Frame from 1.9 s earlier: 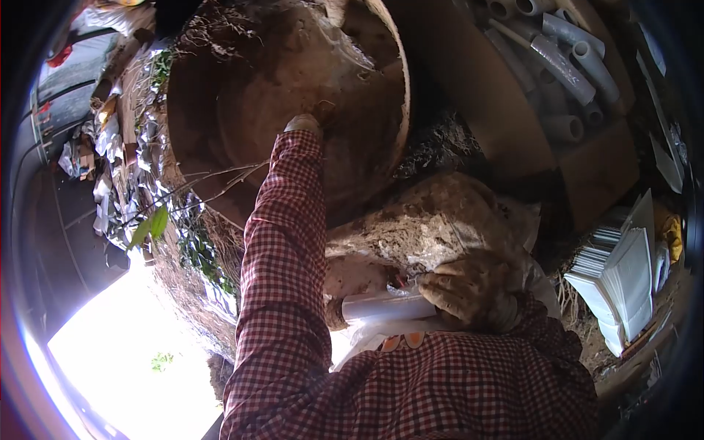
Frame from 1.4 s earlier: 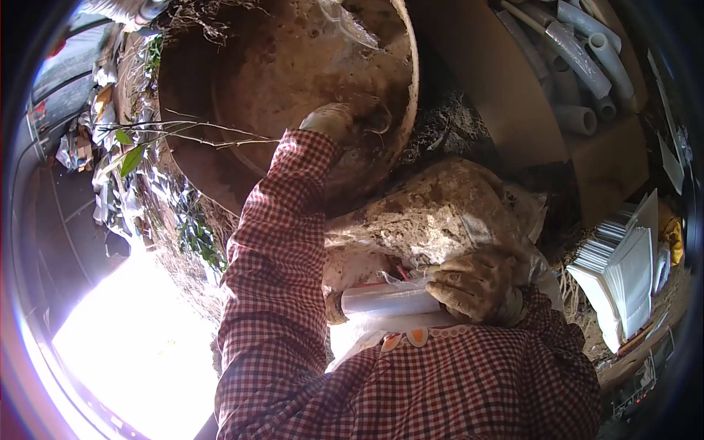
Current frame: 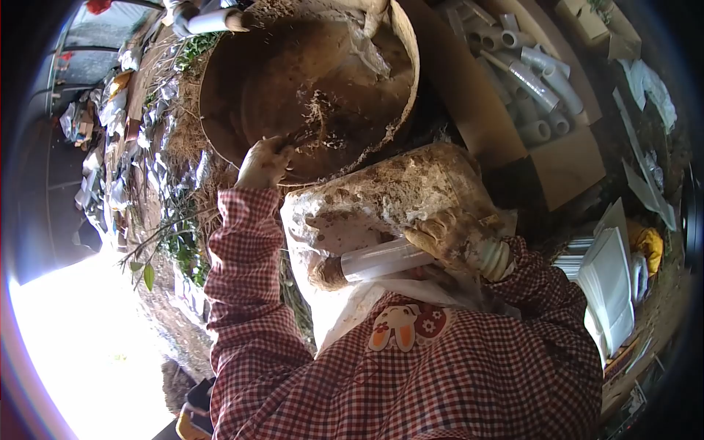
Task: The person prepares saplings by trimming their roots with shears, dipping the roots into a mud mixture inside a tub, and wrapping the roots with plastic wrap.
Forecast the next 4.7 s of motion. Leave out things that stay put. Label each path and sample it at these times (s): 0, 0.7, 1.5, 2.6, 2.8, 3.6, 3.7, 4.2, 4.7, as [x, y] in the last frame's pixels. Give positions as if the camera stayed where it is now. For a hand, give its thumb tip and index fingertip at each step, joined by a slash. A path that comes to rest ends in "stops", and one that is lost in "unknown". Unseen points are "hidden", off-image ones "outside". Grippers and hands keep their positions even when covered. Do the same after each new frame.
plastic wrap roll on a wooden stick: [385, 260] [285, 153] [242, 96] [331, 149] [281, 202] [311, 65] [335, 108] [271, 42] [271, 14]
sapling with a few light green leaves: [251, 179] [270, 235] [279, 223] [182, 194] [173, 200] [181, 240] [186, 228] [213, 241] [212, 259]
left hand: [289, 149]/[294, 145] [271, 180]/[298, 172] [285, 165]/[290, 169] [175, 150]/[186, 135] [165, 161]/[175, 145] [178, 202]/[171, 175] [179, 192]/[175, 169] [218, 212]/[226, 190] [220, 235]/[216, 211]
right hand: [431, 240]/[417, 221] [335, 203]/[338, 207] [293, 116]/[296, 90] [388, 122]/[394, 116] [319, 140]/[344, 150] [352, 2]/outside [377, 45]/[373, 32] [335, 33]/[338, 22] [387, 44]/[383, 38]

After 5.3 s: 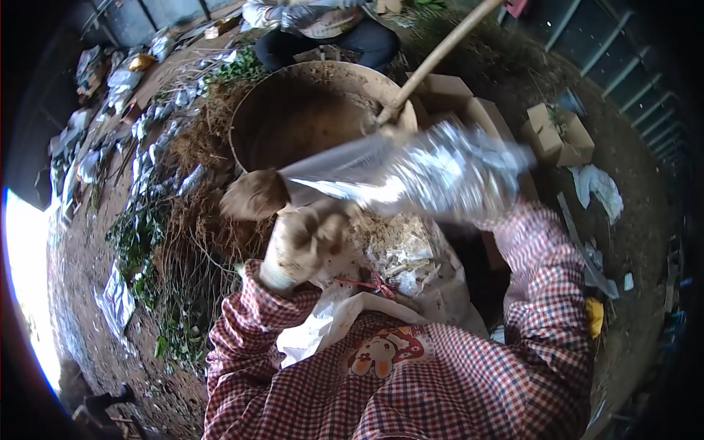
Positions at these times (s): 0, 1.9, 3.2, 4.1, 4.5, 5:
plastic wrap roll on a wooden stick: [368, 174] [361, 287] [473, 113] [455, 187] [454, 189] [449, 185]
sapling with a few light green leaves: [306, 236] [278, 218] [281, 246] hidden hidden hidden
left hand: [338, 218]/[349, 211] [317, 205]/[323, 192] [304, 270]/[296, 255] [293, 305]/[286, 300] [294, 299]/[284, 293] [323, 380]/[319, 377]
right hand: [387, 151]/[381, 143] [411, 284]/[406, 273] [420, 118]/[426, 118] [449, 232]/[445, 225] stops

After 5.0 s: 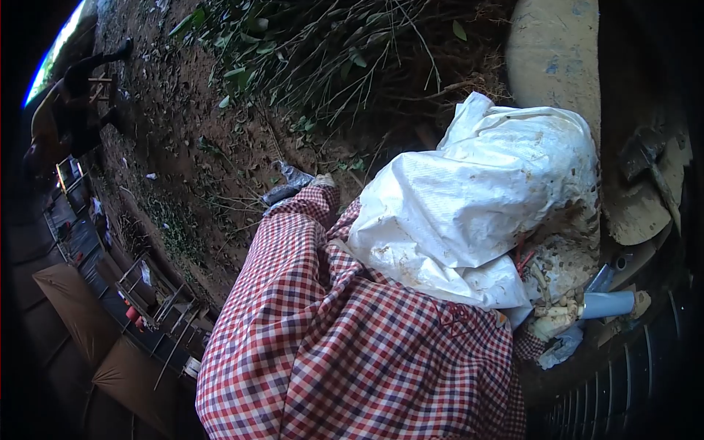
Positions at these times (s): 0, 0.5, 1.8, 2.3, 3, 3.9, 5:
plastic wrap roll on a wooden stick: [607, 305] [610, 307] [610, 309] [607, 303] [553, 257] [538, 292] [539, 273]
thin bare sapling with fibrous roots: hidden hidden hidden [366, 48] hidden [553, 297] [562, 232]
leafless sapling with bushy tan roots: hidden hidden hidden [369, 43] outside [546, 289] [521, 232]
left hand: [341, 185]/[340, 174] [431, 106]/[439, 88] [404, 116]/[400, 95] [369, 53]/[375, 45] [601, 36]/[583, 13] [545, 313]/[574, 298] [599, 234]/[591, 186]
right hand: [571, 306]/[576, 291] [573, 307]/[578, 291] [573, 310]/[576, 296] [572, 300]/[579, 286] [542, 296]/[555, 289] [549, 332]/[566, 309] [531, 329]/[547, 313]

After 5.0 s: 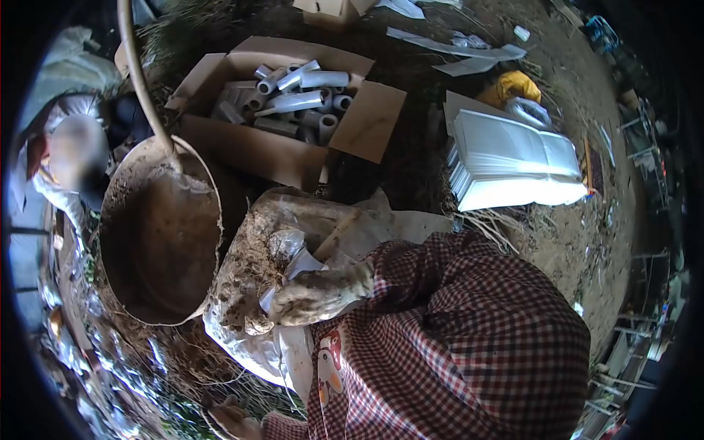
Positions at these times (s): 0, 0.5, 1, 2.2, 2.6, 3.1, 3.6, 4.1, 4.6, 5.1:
thin bare sapling with fibrous roots: [218, 418] [341, 248] [429, 102] hidden hidden hidden hidden hidden hidden hidden
leafless sapling with bushy tan roots: [277, 324] [276, 338] [276, 338] [276, 338] [276, 357] [260, 358] hidden hidden hidden hidden
left hand: [203, 397]/[203, 389] [323, 336]/[324, 317] [241, 366]/[238, 355] [251, 400]/[251, 402] [224, 410]/[218, 416] [305, 351]/[306, 350] [271, 356]/[279, 353] [280, 355]/[277, 354] [338, 371]/[334, 367] [325, 355]/[324, 355]
right hand: [290, 324]/[272, 314] [342, 201]/[306, 197] [426, 92]/[400, 80] [303, 311]/[300, 307] [272, 366]/[254, 357] [288, 372]/[276, 366] [274, 359]/[273, 347] [269, 354]/[274, 343] [270, 353]/[276, 345] [263, 358]/[273, 344]

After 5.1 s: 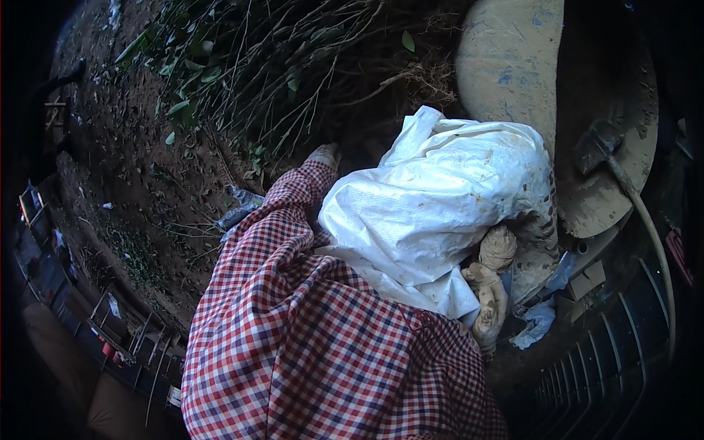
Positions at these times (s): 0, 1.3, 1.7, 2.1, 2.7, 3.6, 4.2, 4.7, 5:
forked leafy sapling with tan roots: hidden [346, 61] [367, 65] [378, 59] [255, 34] [629, 336] [536, 303] [525, 298] [521, 297]
left hand: [340, 156]/[335, 146] [361, 86]/[355, 53] [383, 89]/[380, 74] [381, 85]/[382, 61] [288, 21]/[275, 7] [596, 347]/[621, 333] [536, 346]/[557, 350] [524, 335]/[550, 338] [529, 297]/[552, 306]
right hand: [489, 294]/[475, 265] [490, 306]/[497, 283] [487, 303]/[494, 283] [488, 310]/[498, 293] [485, 366]/[506, 361] [508, 370]/[543, 356] [548, 343]/[565, 322] [548, 342]/[564, 309] [548, 346]/[565, 327]

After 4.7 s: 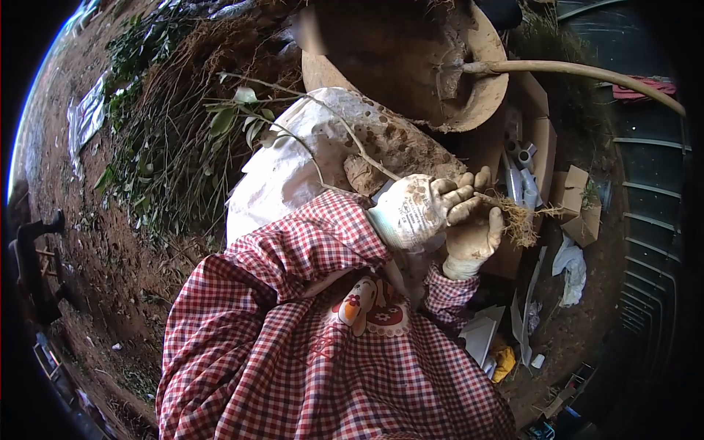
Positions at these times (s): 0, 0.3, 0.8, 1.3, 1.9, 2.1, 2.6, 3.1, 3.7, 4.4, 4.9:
forked leafy sapling with tan roots: [398, 180] [401, 186] [404, 201] [407, 203] [446, 222] [451, 224] [433, 214] [420, 167] [424, 168] [422, 173] [426, 174]
left hand: [449, 219]/[481, 198] [429, 191]/[457, 177] [441, 242]/[463, 222] [449, 242]/[473, 210] [458, 233]/[465, 218] [458, 234]/[471, 216] [431, 217]/[452, 195] [265, 140]/[261, 133] [279, 136]/[277, 138] [282, 133]/[280, 137] [290, 125]/[288, 131]
right hand: [499, 211]/[484, 174] [502, 215]/[496, 181] [504, 220]/[508, 189] [499, 222]/[501, 189] [500, 216]/[481, 177] [504, 214]/[488, 182] [510, 209]/[496, 195] [498, 204]/[490, 186] [498, 202]/[491, 186] [496, 201]/[491, 188] [497, 206]/[492, 193]

